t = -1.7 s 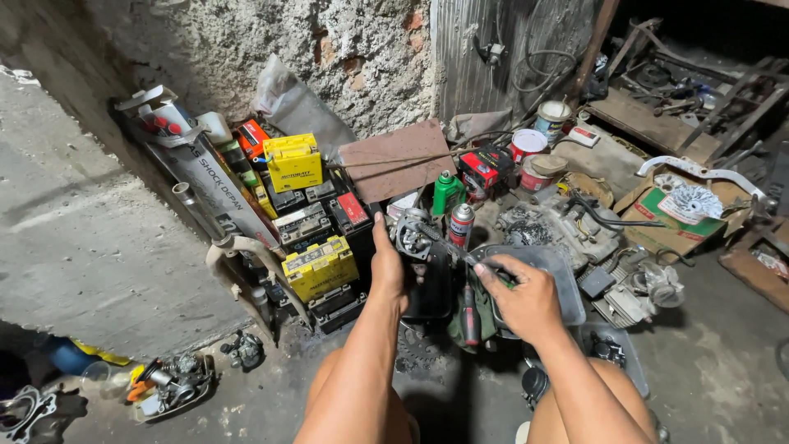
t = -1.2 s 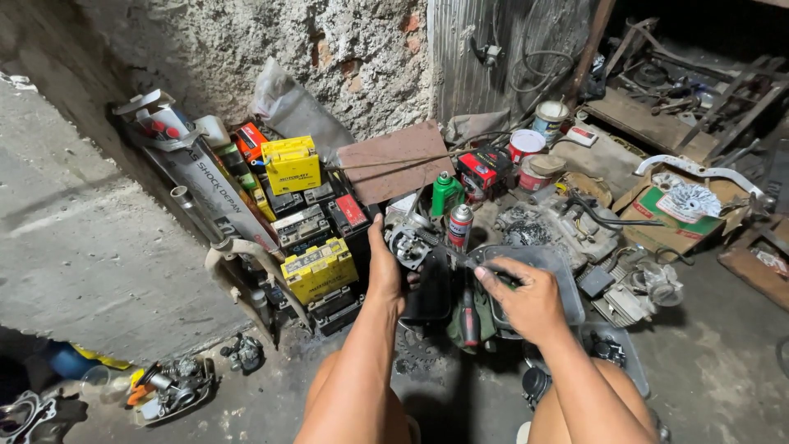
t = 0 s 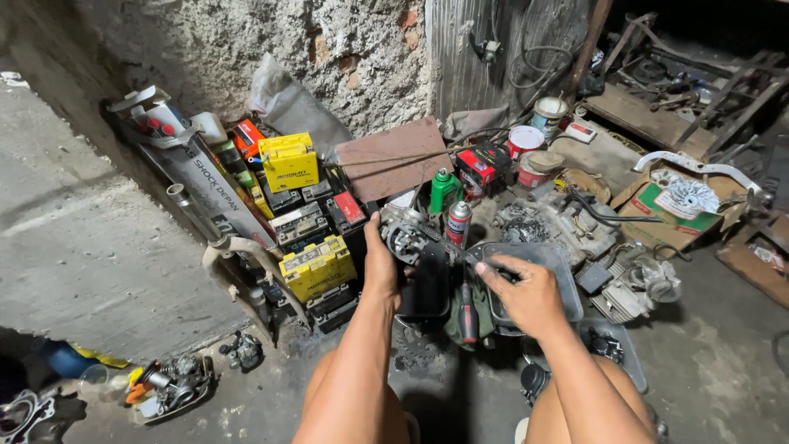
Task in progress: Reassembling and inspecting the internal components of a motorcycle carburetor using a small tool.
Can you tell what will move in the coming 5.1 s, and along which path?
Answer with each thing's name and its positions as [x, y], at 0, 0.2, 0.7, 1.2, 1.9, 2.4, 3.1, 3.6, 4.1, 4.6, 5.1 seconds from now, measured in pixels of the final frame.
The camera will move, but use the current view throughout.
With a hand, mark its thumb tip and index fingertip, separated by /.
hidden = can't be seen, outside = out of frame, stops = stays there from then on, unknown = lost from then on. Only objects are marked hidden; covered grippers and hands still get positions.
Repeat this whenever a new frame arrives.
metal carburetor body: [406, 237] [409, 237] [414, 236] [403, 228] [400, 225] [400, 223] [399, 226] [400, 224] [402, 228] [401, 226] [397, 222]
left hand: [378, 204]/[408, 229] [387, 202]/[415, 227] [389, 215]/[395, 232] [402, 217]/[376, 235] [409, 227]/[378, 238] [413, 218]/[377, 231] [403, 219]/[374, 235] [403, 222]/[377, 239] [393, 216]/[395, 229] [380, 217]/[398, 227] [394, 219]/[379, 234]
right hand: [483, 267]/[489, 260] [485, 266]/[489, 260] [480, 268]/[482, 262] [482, 270]/[481, 266] [484, 274]/[485, 274] [484, 275]/[489, 274] [484, 272]/[486, 268] [486, 269]/[489, 270] [477, 273]/[475, 269] [473, 281]/[472, 268] [468, 280]/[463, 268]

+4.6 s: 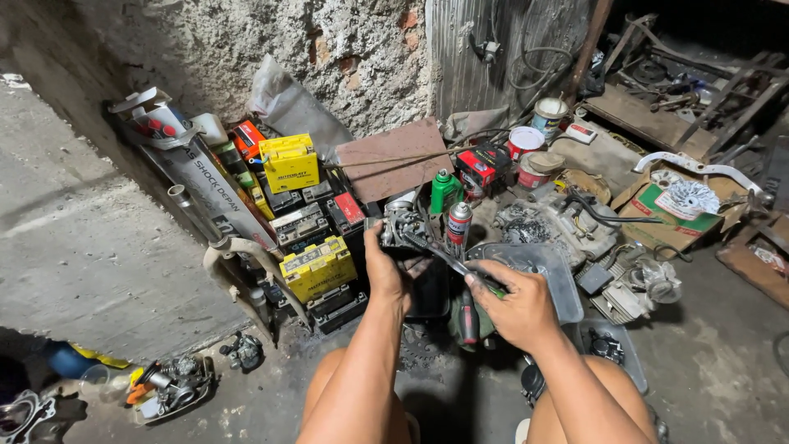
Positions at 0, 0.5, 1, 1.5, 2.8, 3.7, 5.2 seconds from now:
green-handled toothbrush: [455, 264] [453, 260] [466, 254] [467, 256] [459, 258] [458, 259] [468, 253]
left hand: [381, 218]/[399, 228] [395, 220]/[380, 234] [398, 224]/[376, 235] [404, 225]/[380, 236] [400, 217]/[383, 233] [394, 211]/[372, 237] [395, 212]/[375, 237]
right hand: [474, 282]/[472, 269] [469, 281]/[464, 269] [481, 275]/[477, 260] [488, 273]/[483, 260] [476, 275]/[473, 260] stops

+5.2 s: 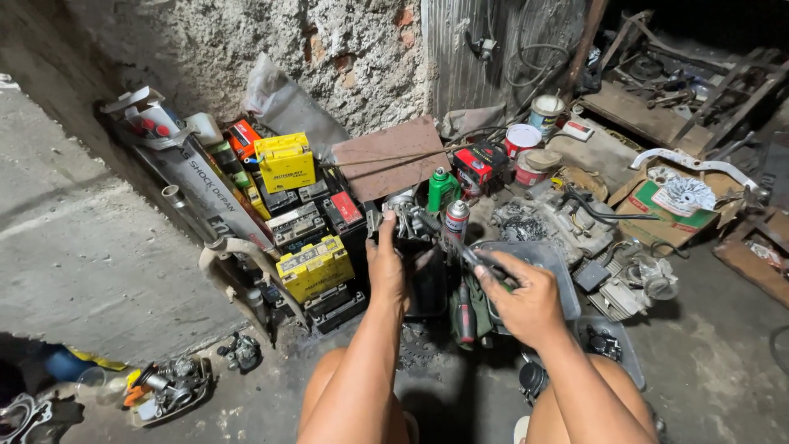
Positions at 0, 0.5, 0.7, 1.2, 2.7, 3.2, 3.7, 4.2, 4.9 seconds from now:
green-handled toothbrush: [466, 252] [474, 253] [462, 259] [472, 254] [466, 257] [480, 253] [450, 299] [470, 263] [472, 260]
left hand: [393, 211]/[373, 236] [392, 221]/[371, 240] [389, 220]/[376, 241] [388, 207]/[399, 227] [382, 212]/[396, 222] [373, 214]/[408, 225] [371, 209]/[411, 224] [361, 214]/[402, 224] [390, 217]/[363, 234]
right hand: [478, 272]/[477, 257] [486, 270]/[487, 255] [476, 274]/[476, 260] [484, 270]/[482, 257] [484, 273]/[484, 260] [490, 263]/[494, 253] [461, 305]/[461, 293] [483, 272]/[488, 264] [488, 269]/[489, 259]

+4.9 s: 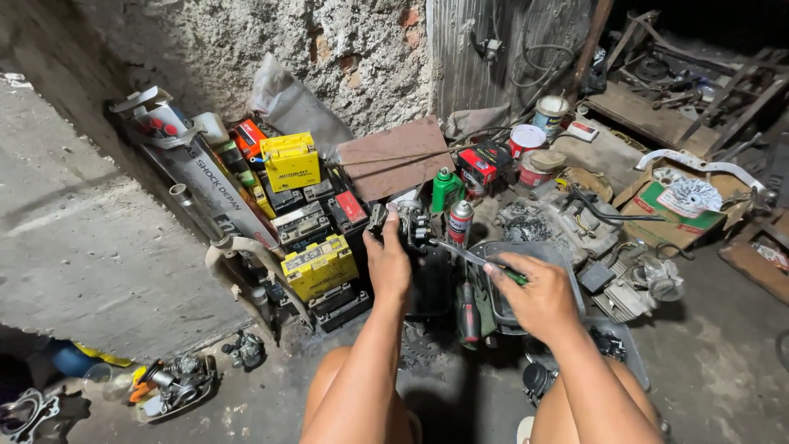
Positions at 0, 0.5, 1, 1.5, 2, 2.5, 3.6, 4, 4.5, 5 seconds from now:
metal carburetor body: [402, 226] [404, 227] [404, 225] [413, 230] [406, 227] [406, 225] [417, 231] [413, 228] [416, 240] [415, 242]
green-handled toothbrush: [476, 259] [470, 269] [473, 272] [491, 250] [482, 254] [477, 256] [478, 250] [485, 246] [484, 253] [477, 254]
left hand: [394, 216]/[367, 233] [410, 216]/[378, 220] [424, 222]/[381, 215] [398, 216]/[383, 232] [408, 217]/[379, 228] [412, 218]/[379, 223] [402, 215]/[387, 235] [402, 217]/[382, 232] [390, 216]/[419, 234] [384, 216]/[414, 234]
right hand: [492, 269]/[493, 258] [482, 282]/[490, 275] [488, 288]/[493, 285] [506, 263]/[509, 256] [495, 269]/[502, 262] [492, 274]/[500, 264] [489, 268]/[494, 257] [500, 263]/[505, 255] [496, 269]/[501, 260] [491, 269]/[494, 259]

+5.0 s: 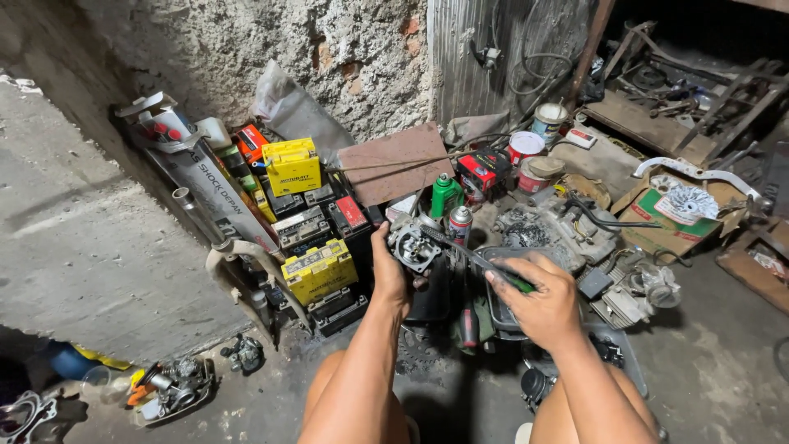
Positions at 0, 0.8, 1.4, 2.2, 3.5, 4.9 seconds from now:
metal carburetor body: [414, 245] [410, 242] [411, 239] [412, 238] [410, 235] [406, 228]
left hand: [384, 219]/[414, 237] [380, 222]/[414, 239] [380, 219]/[417, 236] [385, 223]/[412, 231] [374, 223]/[427, 243] [369, 227]/[410, 230]

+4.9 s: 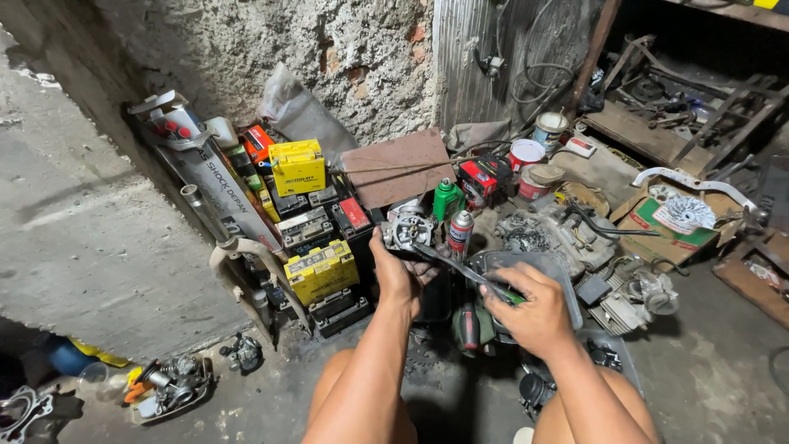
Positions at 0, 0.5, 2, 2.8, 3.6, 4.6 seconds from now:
metal carburetor body: [408, 232] [426, 239] [429, 238] [438, 242] [427, 233] [431, 236]
green-handled toothbrush: [466, 270] [468, 261] [474, 264] [482, 256] stops
left hand: [373, 229]/[412, 234] [397, 226]/[435, 240] [399, 231]/[402, 241] [413, 225]/[416, 235] [431, 229]/[398, 230] [418, 225]/[396, 245]
right hand: [484, 288]/[489, 278] [484, 280]/[486, 270] [487, 281]/[492, 274] [494, 272]/[500, 269] [500, 275]/[506, 273] [494, 275]/[506, 265]

